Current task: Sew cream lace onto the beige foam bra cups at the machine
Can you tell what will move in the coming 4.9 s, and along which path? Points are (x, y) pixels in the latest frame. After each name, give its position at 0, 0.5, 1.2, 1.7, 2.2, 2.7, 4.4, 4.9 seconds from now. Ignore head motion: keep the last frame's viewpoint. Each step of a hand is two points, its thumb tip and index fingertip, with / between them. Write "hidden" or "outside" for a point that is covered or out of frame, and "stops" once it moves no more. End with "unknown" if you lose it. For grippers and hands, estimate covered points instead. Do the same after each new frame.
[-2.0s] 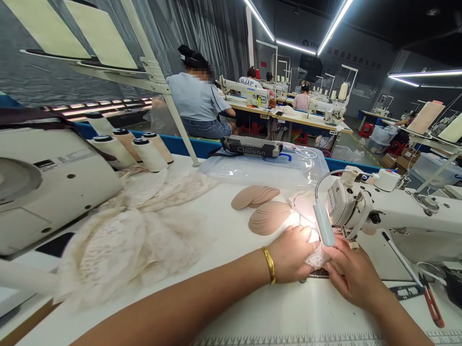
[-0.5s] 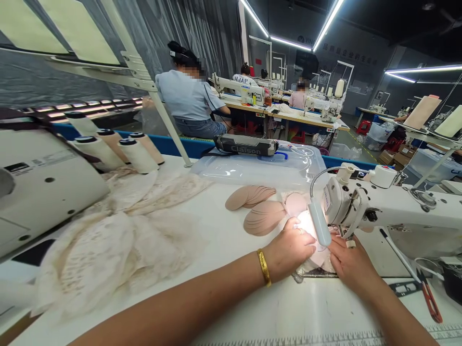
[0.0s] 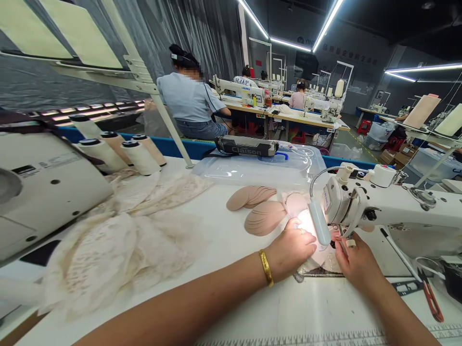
joined beige bra cups covered in lace: (308, 228) (309, 228) (307, 228) (301, 220) (290, 227) (294, 226) (261, 163) (261, 163)
cream lace piece: hidden hidden hidden hidden hidden hidden (132, 251) (190, 261)
right hand: (338, 242)/(332, 240) (338, 243)/(332, 241) (334, 257)/(320, 257) (332, 253)/(327, 257) (332, 252)/(330, 260) (331, 252)/(325, 256) unknown

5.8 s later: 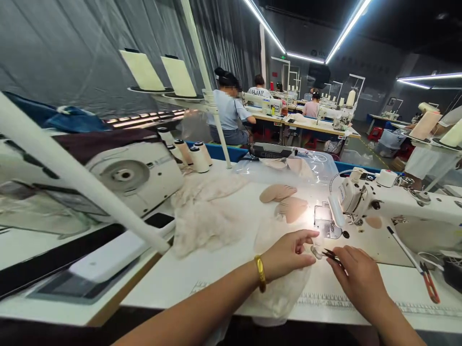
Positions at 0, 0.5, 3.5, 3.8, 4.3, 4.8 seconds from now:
cream lace piece: (278, 274) (267, 259) (289, 261) (307, 250) (302, 269) (313, 282)
beige foam bra cup: hidden hidden (289, 211) (289, 210) (305, 254) (318, 270)
black thread snips: (332, 256) (357, 257) (382, 259) stops
left hand: (317, 262)/(321, 234) (269, 227)/(278, 216) (295, 202)/(291, 209) (295, 195)/(292, 200) (298, 238)/(295, 246) unknown
right hand: (333, 257)/(333, 259) (356, 259)/(357, 260) (319, 239)/(319, 244) (318, 235)/(318, 242) (332, 232)/(324, 243) (327, 252)/(326, 258)

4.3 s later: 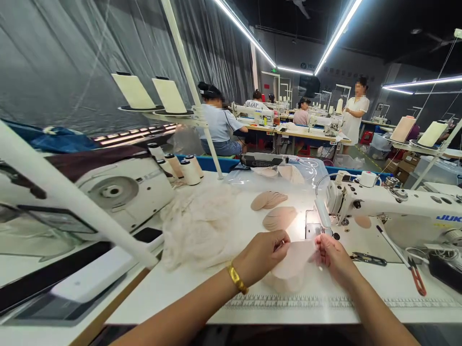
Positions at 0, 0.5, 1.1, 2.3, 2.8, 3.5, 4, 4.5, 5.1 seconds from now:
cream lace piece: (292, 274) (301, 285) (310, 253) (312, 246) (310, 242) (312, 238) (287, 246) (310, 275) (295, 253)
beige foam bra cup: (295, 259) (307, 273) (315, 245) (316, 242) (316, 246) (316, 243) (302, 248) (313, 267) (315, 263)
right hand: (320, 235)/(314, 247) (316, 254)/(315, 260) (323, 247)/(315, 251) (331, 245)/(322, 244) (332, 245)/(324, 247) (330, 243)/(321, 242) (312, 250)/(315, 238) (335, 250)/(322, 238) (324, 260)/(331, 242)

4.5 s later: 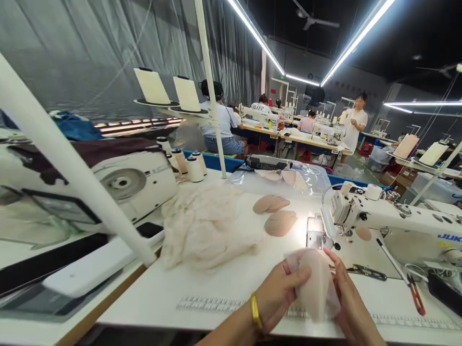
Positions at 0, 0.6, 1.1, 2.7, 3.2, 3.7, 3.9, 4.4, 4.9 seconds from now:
cream lace piece: (313, 286) (298, 263) (302, 263) (325, 286) (321, 275) (321, 270) (321, 262) (321, 262) (316, 260)
beige foam bra cup: (315, 279) (316, 274) (319, 274) (323, 263) (322, 255) (321, 249) (318, 242) (319, 241) (316, 245)
left hand: (315, 274)/(320, 262) (312, 253)/(315, 251) (316, 250)/(317, 250) (305, 272)/(314, 278) (306, 259)/(312, 265) (301, 254)/(307, 257) (299, 250)/(312, 252) (299, 251)/(311, 254) (306, 261)/(318, 254)
right hand: (338, 262)/(323, 249) (326, 272)/(332, 254) (320, 282)/(329, 257) unknown

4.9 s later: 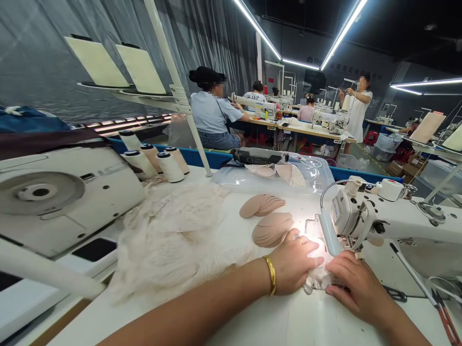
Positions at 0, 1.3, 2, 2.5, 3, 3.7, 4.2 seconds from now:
cream lace piece: (318, 275) (304, 259) (304, 260) (312, 261) (340, 272) (323, 269) (324, 266)
beige foam bra cup: (318, 255) (315, 266) (316, 268) (318, 271) (323, 277) (321, 256) (321, 253)
left hand: (306, 274)/(321, 265) (292, 282)/(314, 245) (303, 274)/(316, 255) (302, 273)/(315, 271) (307, 275)/(315, 283) (308, 258)/(317, 264) (311, 258)/(318, 263)
right hand: (330, 287)/(327, 275) (346, 268)/(332, 268) stops

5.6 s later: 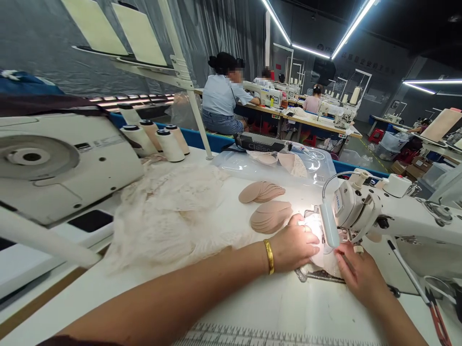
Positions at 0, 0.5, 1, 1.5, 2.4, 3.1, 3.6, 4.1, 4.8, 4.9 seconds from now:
cream lace piece: (323, 258) (319, 253) (312, 235) (296, 267) (284, 255) (302, 271) (292, 301) (288, 305) stops
beige foam bra cup: (320, 245) (316, 240) (311, 222) (293, 261) (301, 269) (298, 264) (297, 287) (292, 287) stops
black thread snips: (394, 291) (394, 291) (394, 291) (381, 290) (335, 256) (334, 259) (329, 269) (312, 282) stops
left hand: (310, 256)/(308, 256) (313, 258)/(308, 260) (315, 247)/(314, 245) (295, 268)/(293, 259) (299, 271)/(297, 261) (297, 263)/(288, 239) (302, 263)/(298, 270) (298, 264)/(297, 267) (298, 268)/(299, 272) (298, 269)/(300, 274)
right hand: (340, 257)/(333, 253) (335, 261)/(325, 259) (335, 256)/(327, 250) (381, 293)/(376, 284) (321, 248)/(320, 261) (321, 249)/(316, 265) (317, 261)/(318, 274) (308, 281)/(310, 264) (309, 280)/(310, 265) (311, 278)/(312, 264)

